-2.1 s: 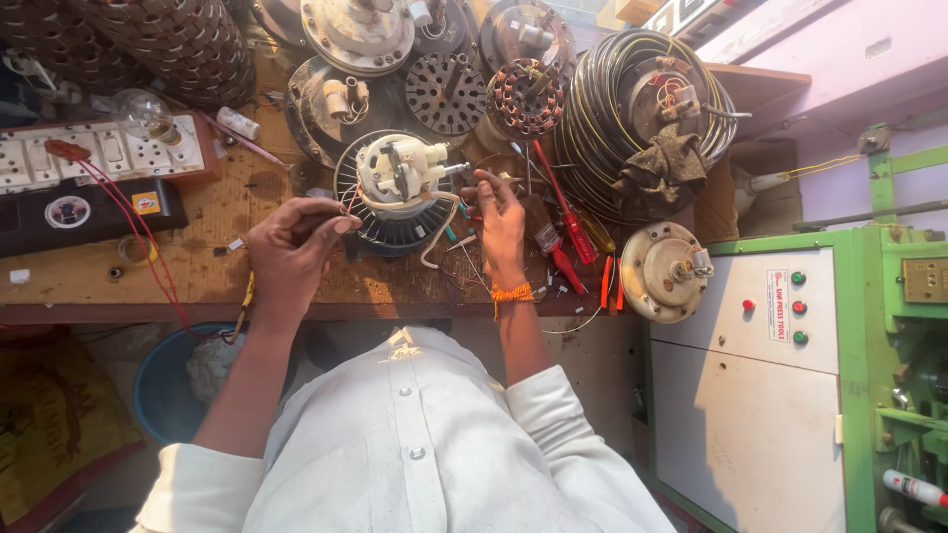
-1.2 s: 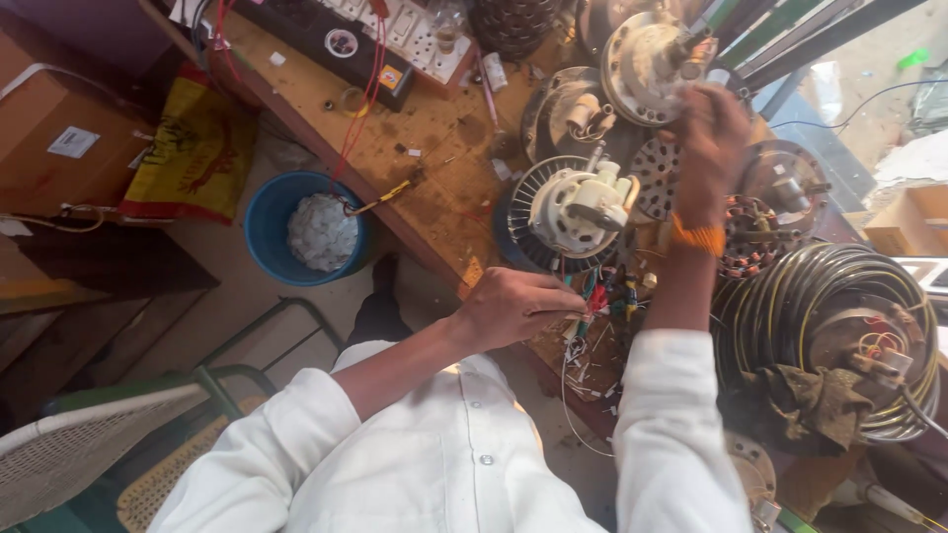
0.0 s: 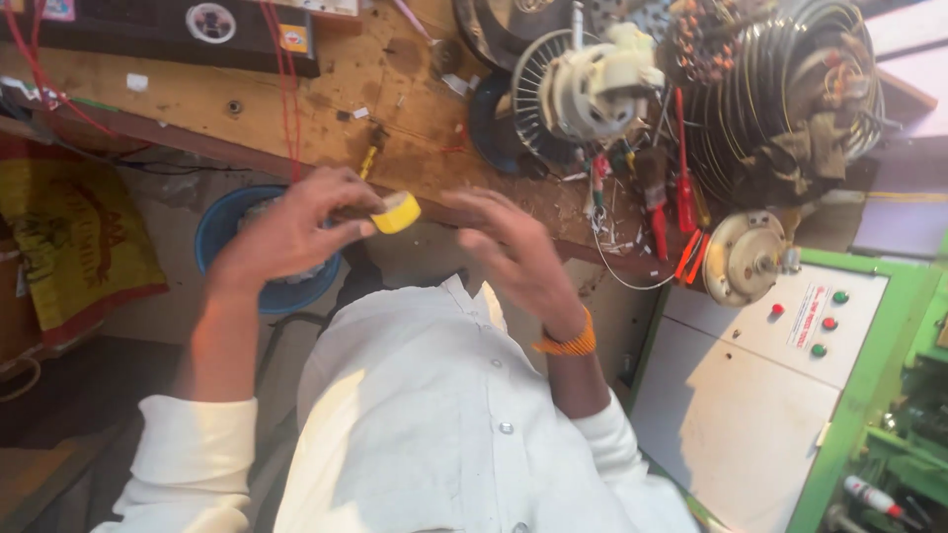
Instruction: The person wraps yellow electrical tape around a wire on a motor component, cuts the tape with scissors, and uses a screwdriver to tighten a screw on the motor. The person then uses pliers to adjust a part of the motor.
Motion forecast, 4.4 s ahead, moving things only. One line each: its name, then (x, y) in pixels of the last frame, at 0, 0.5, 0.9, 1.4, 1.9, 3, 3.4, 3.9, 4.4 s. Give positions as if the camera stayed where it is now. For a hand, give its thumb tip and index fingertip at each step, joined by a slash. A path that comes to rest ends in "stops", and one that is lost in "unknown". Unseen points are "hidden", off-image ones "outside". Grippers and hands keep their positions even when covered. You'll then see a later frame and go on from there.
yellow electrical tape roll: (396, 213) (520, 276) (534, 311) (504, 316) (538, 291) (676, 257) (704, 281) (732, 215) (729, 200)
thin motor lead wires: hidden hidden hidden hidden hidden (551, 198) (590, 187) (634, 206) (647, 204)
left hand: (368, 236)/(376, 212) (478, 269)/(469, 235) (497, 288)/(493, 281) (483, 282)/(478, 276) (513, 278)/(505, 260) (551, 209)/(562, 187) (579, 193)/(585, 184) (625, 200)/(656, 132) (633, 210)/(649, 187)
right hand: (465, 242)/(455, 205) (510, 270)/(492, 256) (526, 287)/(512, 271) (492, 303)/(487, 285) (508, 286)/(499, 274) (629, 261)/(637, 246) (662, 285)/(672, 273) (667, 218)/(671, 202) (676, 189)/(678, 182)

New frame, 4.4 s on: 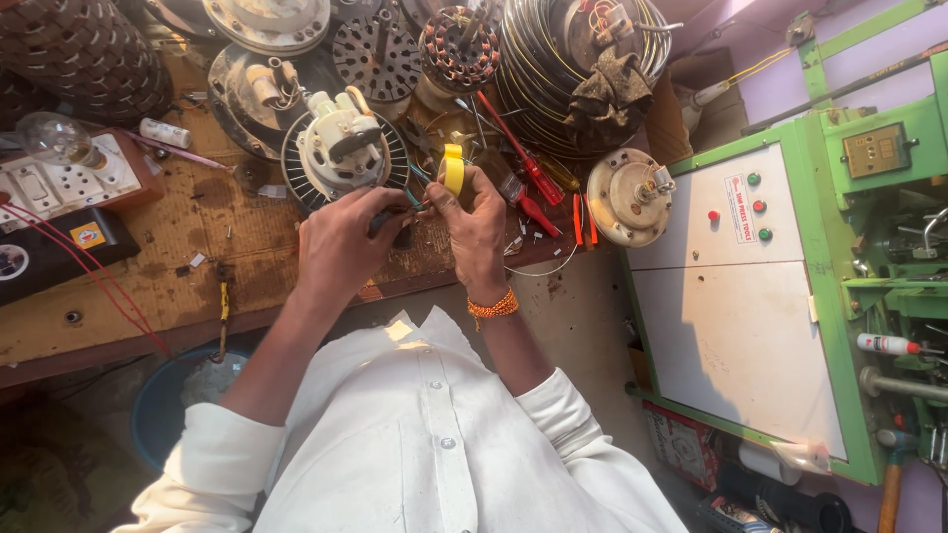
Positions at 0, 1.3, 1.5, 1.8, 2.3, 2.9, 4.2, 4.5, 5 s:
yellow electrical tape roll: (452, 172) (414, 200) (412, 202) (416, 208) (425, 177) (416, 219) (404, 210) (421, 173) (420, 199)
thin motor lead wires: (415, 209) (399, 187) (399, 185) (403, 184) (409, 201) (406, 196) (389, 182) (409, 187) (401, 179)
left hand: (407, 221)/(405, 194) (399, 207)/(397, 181) (395, 201)/(395, 180) (392, 195)/(398, 177) (410, 221)/(408, 202) (395, 206)/(403, 188) (385, 186)/(382, 177) (400, 215)/(410, 187) (401, 186)/(399, 174)
right hand: (432, 182)/(436, 174) (422, 216)/(420, 209) (421, 220)/(420, 214) (432, 217)/(421, 222) (428, 208)/(414, 163) (418, 254)/(419, 236) (406, 235)/(410, 223) (420, 192)/(398, 160) (417, 223)/(407, 207)

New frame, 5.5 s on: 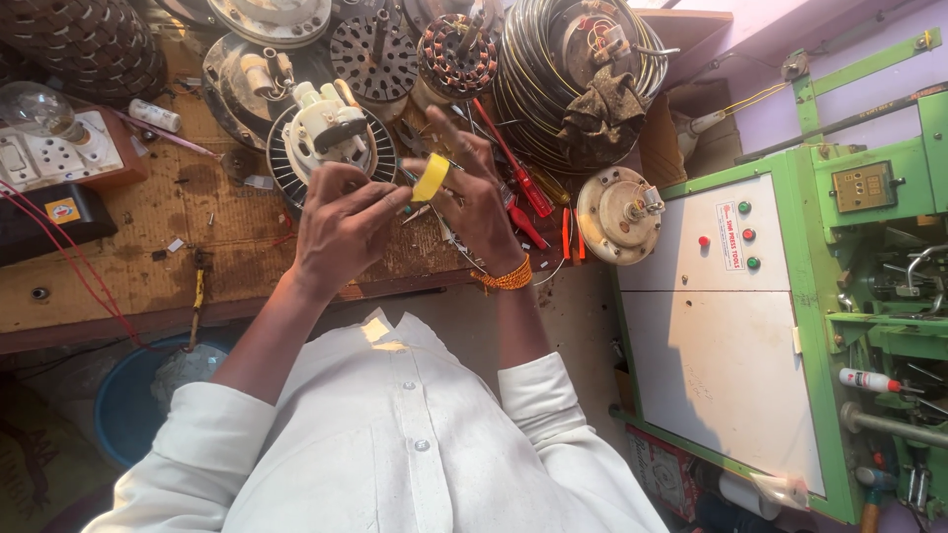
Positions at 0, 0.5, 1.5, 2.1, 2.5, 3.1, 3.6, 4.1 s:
yellow electrical tape roll: (431, 178) (414, 202) (418, 196) (407, 198) (398, 222) (390, 226) (388, 248) (394, 242)
thin motor lead wires: (409, 192) (397, 180) (398, 178) hidden hidden (373, 210) (382, 215) (391, 220)
pliers with dark and yellow handles: (426, 158) (426, 158) (426, 158) (426, 158) (426, 158) (426, 158) (426, 158) (450, 156)
left hand: (396, 207)/(407, 189) (397, 188)/(393, 172) (392, 199)/(395, 177) (409, 224)/(425, 188) (386, 203)/(387, 197) (373, 226)/(369, 212) (379, 256)/(371, 233) (385, 236)/(392, 218)
right hand: (421, 190)/(409, 166) (407, 228)/(400, 212) (406, 232)/(403, 191) (405, 230)/(392, 209) (389, 250)/(374, 218) (476, 223)/(475, 218) (461, 215)/(463, 175) (525, 189)/(521, 165)

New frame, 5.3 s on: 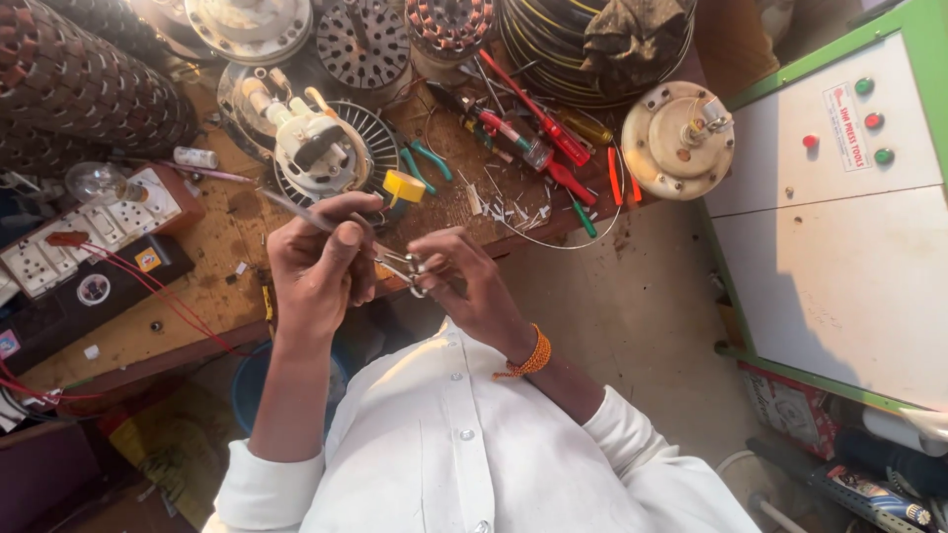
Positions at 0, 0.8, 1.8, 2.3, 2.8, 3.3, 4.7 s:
yellow electrical tape roll: (403, 187) (403, 187) (395, 236) (372, 244) (351, 241) (354, 225) (343, 255)
steel scissors: (360, 241) (418, 254) (381, 388) (298, 415) (200, 444) (200, 414) (76, 460)
thin motor lead wires: hidden hidden (394, 211) (377, 214) (358, 210) hidden hidden
left hand: (355, 228)/(371, 208) (374, 216)/(382, 198) (382, 225)/(395, 216) (362, 226)/(373, 219) (337, 227)/(353, 213) (379, 245)/(354, 178) (372, 270)/(338, 183)
right hand: (421, 276)/(416, 245) (444, 286)/(435, 263) (524, 267)/(517, 218) (509, 233)/(504, 196) (497, 227)/(494, 198) (501, 224)/(502, 192) (513, 239)/(502, 207)

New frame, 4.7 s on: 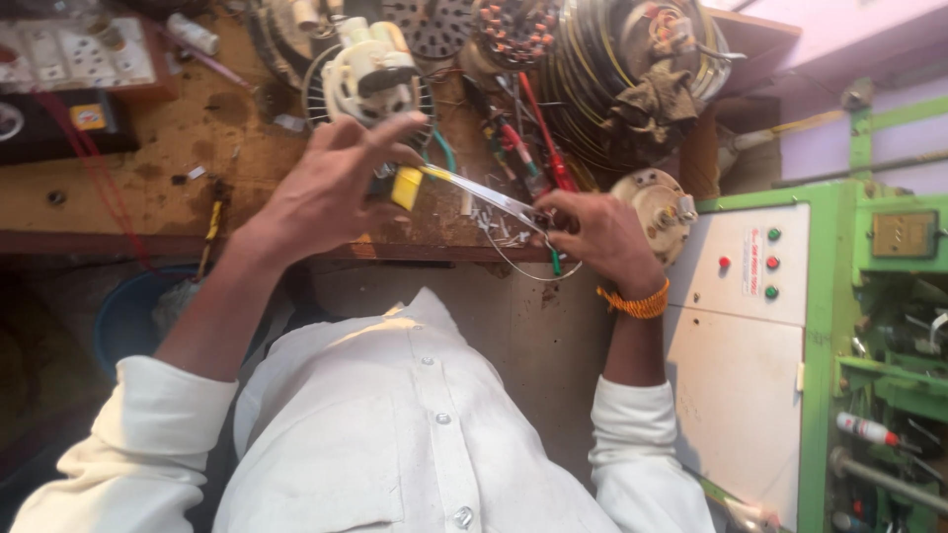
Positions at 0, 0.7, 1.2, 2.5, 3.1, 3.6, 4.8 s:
yellow electrical tape roll: (404, 187) (299, 212) hidden hidden hidden hidden (270, 181)
steel scissors: (496, 198) (484, 190) (469, 186) (479, 177) stops
thin motor lead wires: hidden (396, 175) (396, 175) (393, 162) (396, 168) (390, 164) (424, 161)
left hand: (403, 216)/(428, 117) (307, 238)/(230, 133) (295, 187)/(257, 137) (382, 164)/(385, 152) (385, 166)/(383, 166) (373, 155)/(374, 156) (418, 181)/(422, 164)
right hand: (538, 238)/(538, 206) (497, 229)/(522, 211) (494, 223)/(504, 206) (479, 236)/(483, 239) (424, 209)/(433, 183) (436, 188)/(446, 186) (366, 234)/(354, 224)

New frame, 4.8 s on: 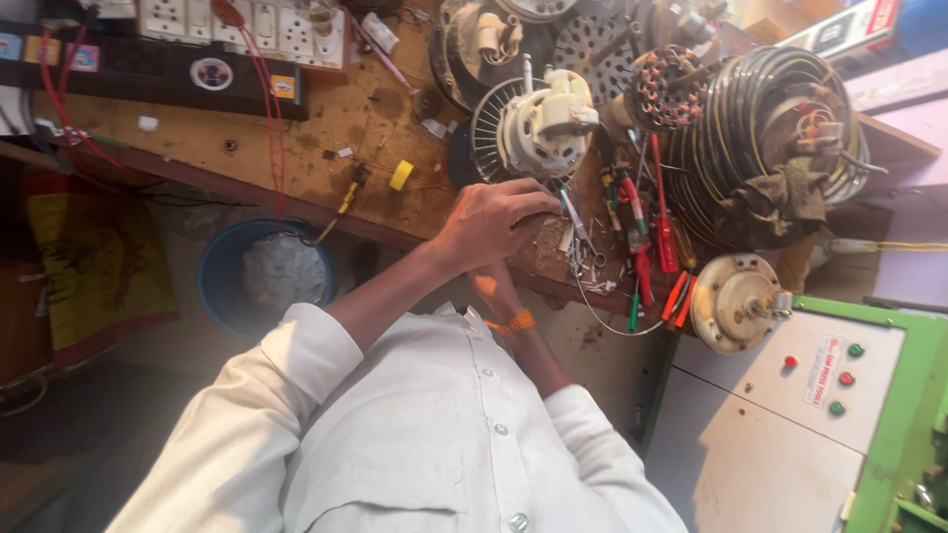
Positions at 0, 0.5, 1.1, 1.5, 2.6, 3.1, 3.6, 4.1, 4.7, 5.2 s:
yellow electrical tape roll: (401, 175) (409, 164) (641, 235) (626, 226) (610, 218) (605, 212) (610, 212) (606, 218) (587, 235) (573, 240)
left hand: (548, 222)/(558, 209) (557, 219)/(567, 206) (584, 219)/(588, 206) (579, 228)/(584, 215) (557, 217)/(588, 163) (557, 222)/(608, 185) (565, 224)/(606, 193) (568, 218)/(567, 211) (582, 245)/(595, 227) (575, 223)/(577, 214)
right hand: (469, 246)/(459, 233) (420, 168)/(456, 149) (608, 245)/(615, 226) (592, 224)/(592, 218) (591, 224)/(580, 209) (577, 227)/(575, 214) (582, 220)/(579, 218) (591, 228)/(593, 218) (567, 253)/(591, 242) (557, 256)/(579, 250)

